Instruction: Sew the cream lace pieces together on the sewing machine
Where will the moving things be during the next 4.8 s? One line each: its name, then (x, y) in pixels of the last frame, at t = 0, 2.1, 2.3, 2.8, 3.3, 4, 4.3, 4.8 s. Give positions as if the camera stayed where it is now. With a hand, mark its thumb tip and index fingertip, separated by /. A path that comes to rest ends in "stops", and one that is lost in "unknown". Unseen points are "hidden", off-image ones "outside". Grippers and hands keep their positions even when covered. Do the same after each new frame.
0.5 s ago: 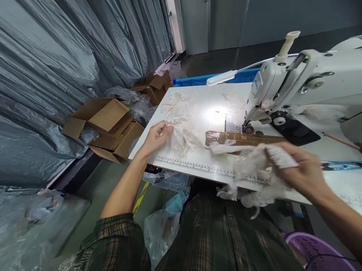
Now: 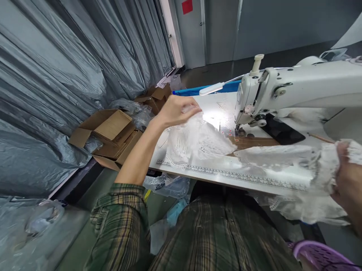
bunch of cream lace pieces: (249, 157) (286, 192) (277, 190) (235, 193) (149, 107) (171, 127) stops
cream lace piece: hidden hidden hidden hidden (194, 159) (205, 148) (203, 148) (203, 151)
blue thread snips: (325, 159) (325, 159) (325, 159) (325, 159) (325, 159) (325, 159) (316, 157) (298, 145)
left hand: (201, 113)/(198, 113) (212, 111)/(213, 101) (225, 165)/(226, 164) (211, 204)/(211, 197) (147, 81)/(146, 80) (220, 133)/(211, 137) (217, 138)/(209, 141) (222, 145)/(224, 143)

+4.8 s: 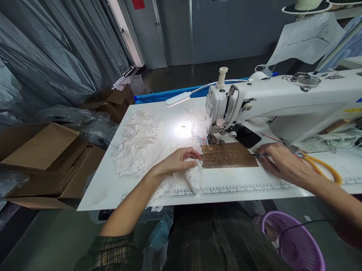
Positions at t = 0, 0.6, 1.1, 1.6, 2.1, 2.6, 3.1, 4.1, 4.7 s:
cream lace piece: (182, 175) (189, 172) (191, 174) (190, 175) (200, 156) (200, 159) (204, 159) stops
blue thread snips: (265, 154) hidden hidden (213, 157) (255, 167) (280, 154) stops
left hand: (201, 165)/(202, 159) (202, 161)/(203, 147) (202, 162)/(205, 149) (199, 171)/(205, 152) (193, 153)/(193, 148) (219, 157)/(213, 154) (202, 155)/(205, 147) (212, 152)/(205, 141) (211, 153)/(204, 141)
right hand: (261, 159)/(260, 158) (206, 154)/(210, 164) (204, 155)/(209, 164) (207, 159)/(205, 155) (247, 171)/(242, 164) (258, 160)/(252, 151) (209, 148)/(208, 150) (212, 153)/(210, 151) (212, 153)/(212, 152)

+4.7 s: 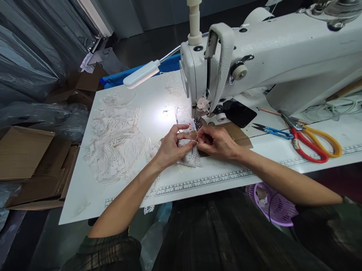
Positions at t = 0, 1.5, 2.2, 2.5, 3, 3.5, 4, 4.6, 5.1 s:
cream lace piece: (188, 152) (190, 155) (193, 157) (192, 155) (176, 147) (172, 149) (191, 150) (191, 151) (185, 150)
left hand: (196, 143)/(189, 129) (198, 150)/(195, 133) (197, 149)/(199, 147) (197, 146)/(194, 148) (184, 139)/(180, 129) (186, 138)/(185, 137) (190, 135)/(185, 133) (198, 139)/(195, 130) (192, 136)/(191, 124)
right hand: (198, 143)/(199, 142) (202, 142)/(204, 141) (228, 141)/(231, 140) (215, 151)/(216, 155) (232, 138)/(228, 143) (226, 140)/(228, 140) (212, 122)/(218, 130) (199, 144)/(199, 142) (201, 138)/(199, 137)

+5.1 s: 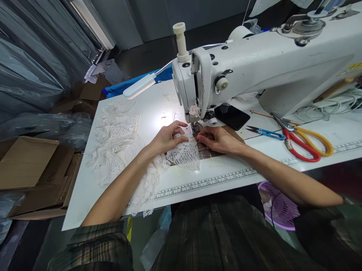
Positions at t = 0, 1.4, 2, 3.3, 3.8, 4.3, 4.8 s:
cream lace piece: (182, 154) (173, 148) (171, 145) (172, 155) (172, 154) (172, 156) (173, 158)
left hand: (189, 140)/(187, 129) (195, 165)/(193, 162) (185, 147)/(185, 152) (163, 119)/(163, 120) (161, 122)/(165, 122) (162, 120)/(166, 121) (163, 118)/(164, 121)
right hand: (197, 142)/(195, 140) (199, 144)/(199, 144) (192, 148)/(190, 149) (196, 164)/(189, 161) stops

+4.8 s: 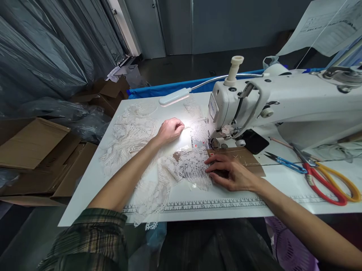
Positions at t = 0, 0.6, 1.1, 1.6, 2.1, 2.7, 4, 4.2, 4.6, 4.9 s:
cream lace piece: (189, 169) (189, 167) (194, 166) (198, 163) (199, 162) (200, 165) (200, 162) (201, 161) (201, 159) (202, 167)
left hand: (182, 127)/(183, 130) (196, 114)/(196, 116) (192, 148)/(194, 146) (209, 182)/(208, 181) (202, 162)/(194, 170) (205, 163)/(201, 168) (206, 183)/(207, 182) (207, 188)/(207, 182) (207, 175)/(210, 170) (208, 167)/(210, 153)
right hand: (212, 177)/(206, 175) (211, 174)/(207, 173) (222, 155)/(216, 155) (221, 156)/(214, 154) (208, 165)/(208, 166) (205, 168)/(204, 164) (223, 161)/(210, 155) (244, 175)/(235, 177) (223, 162)/(210, 158) (220, 160)/(209, 155)

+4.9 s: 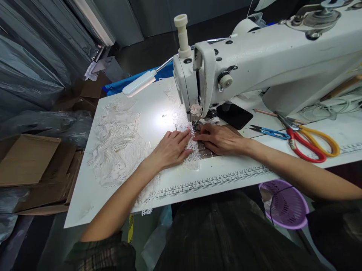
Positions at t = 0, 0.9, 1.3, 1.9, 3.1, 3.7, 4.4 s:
cream lace piece: (187, 153) (187, 148) (186, 149) (183, 146) (187, 154) stops
left hand: (192, 152)/(193, 138) (183, 147)/(184, 148) (185, 141)/(184, 144) (180, 116)/(178, 125) (192, 145)/(186, 133) (192, 143)/(187, 131) (193, 143)/(188, 128)
right hand: (204, 143)/(193, 140) (206, 137)/(196, 135) (204, 170)/(191, 165) (205, 173)/(193, 168) (192, 142)/(188, 131) (191, 146)/(189, 136) (193, 146)/(195, 146)

